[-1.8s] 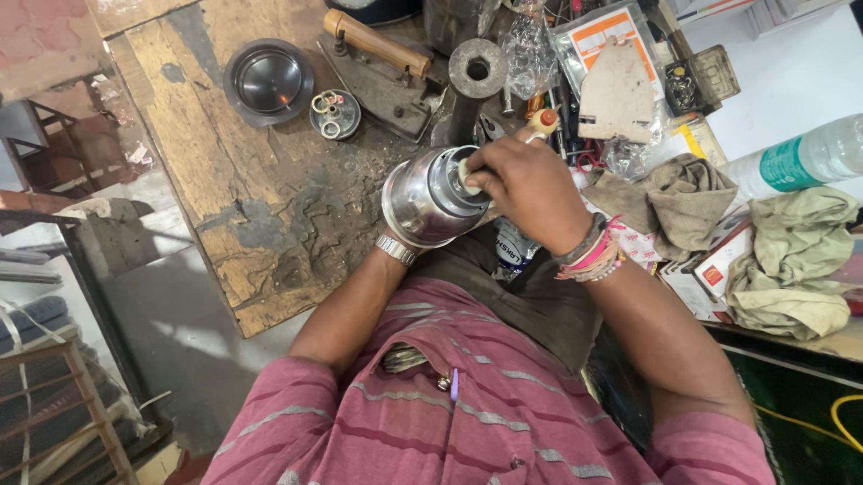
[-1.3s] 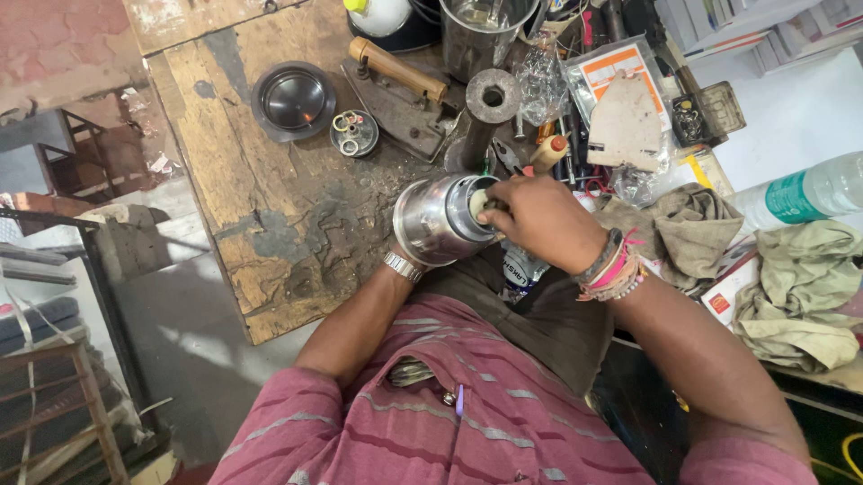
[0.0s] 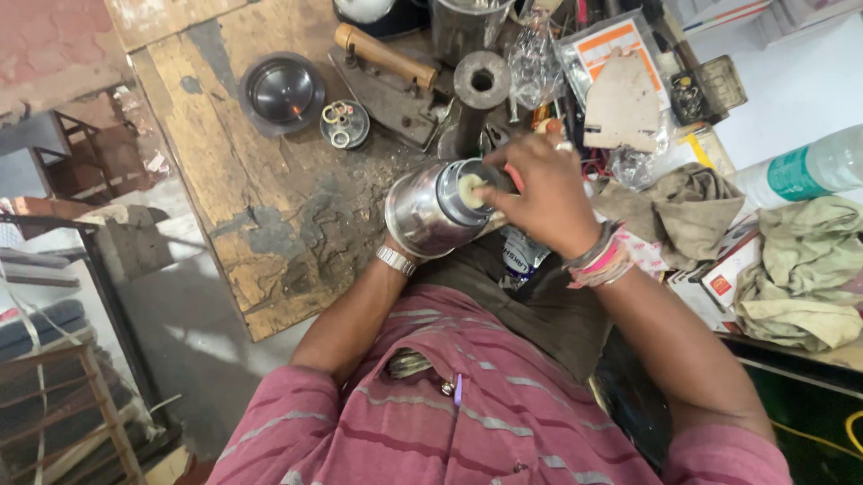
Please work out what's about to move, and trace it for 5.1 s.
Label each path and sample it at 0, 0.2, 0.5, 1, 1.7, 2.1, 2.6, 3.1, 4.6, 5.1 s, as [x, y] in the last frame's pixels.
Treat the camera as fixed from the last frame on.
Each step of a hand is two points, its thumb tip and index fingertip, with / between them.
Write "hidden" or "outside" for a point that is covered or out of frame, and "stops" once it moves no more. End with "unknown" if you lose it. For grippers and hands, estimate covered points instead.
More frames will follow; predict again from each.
steel mixer jar with cream handle: [434, 207] [434, 215] [430, 223] [426, 222] [410, 213] [404, 201] [399, 204] [399, 204] [418, 228] [434, 215]
red-handled pliers: [506, 156] [506, 156] [506, 156] [506, 156] [528, 164] [587, 196] [548, 201] [548, 203] [528, 162] [528, 162]
left hand: [477, 218]/[478, 180] [470, 219]/[471, 186] [448, 204]/[465, 188] [443, 224]/[447, 199] [435, 215]/[433, 189] [422, 201]/[418, 177] [418, 199]/[416, 177] [418, 199]/[416, 178] [436, 224]/[445, 207] [436, 228]/[448, 206]
right hand: [487, 192]/[495, 162] [479, 211]/[489, 182] [488, 214]/[473, 192] [496, 225]/[498, 197] [534, 207]/[540, 179] [573, 245]/[571, 234] [588, 232]/[552, 203] [595, 234]/[556, 200] [505, 234]/[512, 182] [506, 210]/[492, 177]

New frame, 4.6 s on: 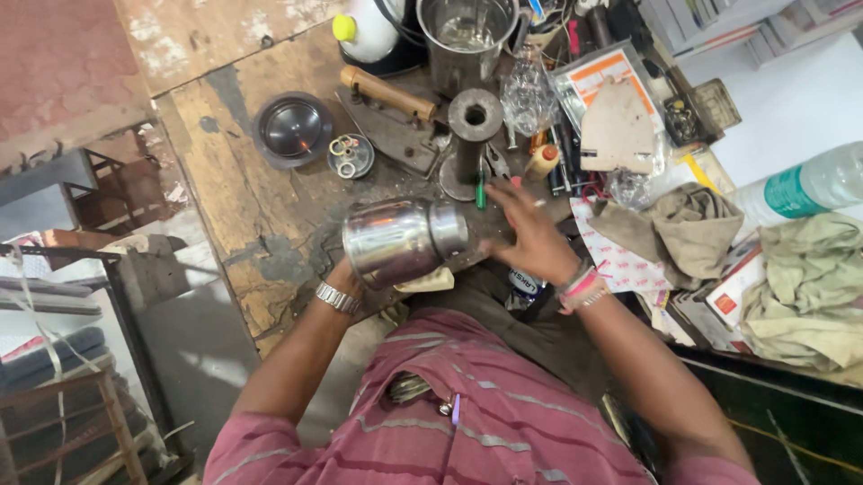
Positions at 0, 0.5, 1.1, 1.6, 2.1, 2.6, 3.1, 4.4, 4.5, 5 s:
steel mixer jar with cream handle: [401, 242] [414, 229] [407, 223] [409, 227] [480, 222] [463, 210] [429, 246] [284, 180] stops
left hand: [417, 237]/[426, 221] [420, 241]/[431, 219] [399, 224]/[413, 215] [419, 238]/[433, 217] [401, 209]/[395, 185] [372, 179]/[396, 197] [400, 229]/[392, 212] [436, 261]/[425, 231] [437, 262]/[426, 229] [440, 256]/[419, 218]
right hand: [485, 244]/[488, 193] [475, 221]/[463, 189] [479, 236]/[482, 166] [477, 251]/[471, 194] [489, 196]/[456, 198] [488, 222]/[467, 235] [482, 236]/[457, 242] unknown

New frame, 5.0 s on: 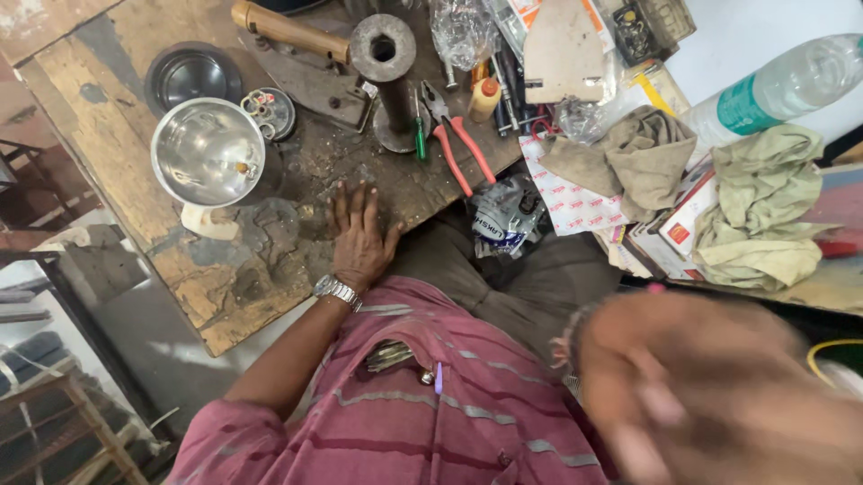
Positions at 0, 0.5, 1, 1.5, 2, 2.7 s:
red-handled pliers: [449, 133] [441, 130] [450, 104] [449, 97] [444, 123] [444, 123]
left hand: [400, 227]/[372, 189] [392, 220]/[354, 183] [398, 224]/[359, 187] [395, 222]/[360, 186] [376, 223]/[352, 183] [316, 76]/[331, 55]
right hand: [652, 347]/[646, 346] [457, 186]/[465, 164] [431, 148]/[446, 119] [452, 132]/[450, 110] [417, 168]/[423, 162] [409, 171]/[413, 163]

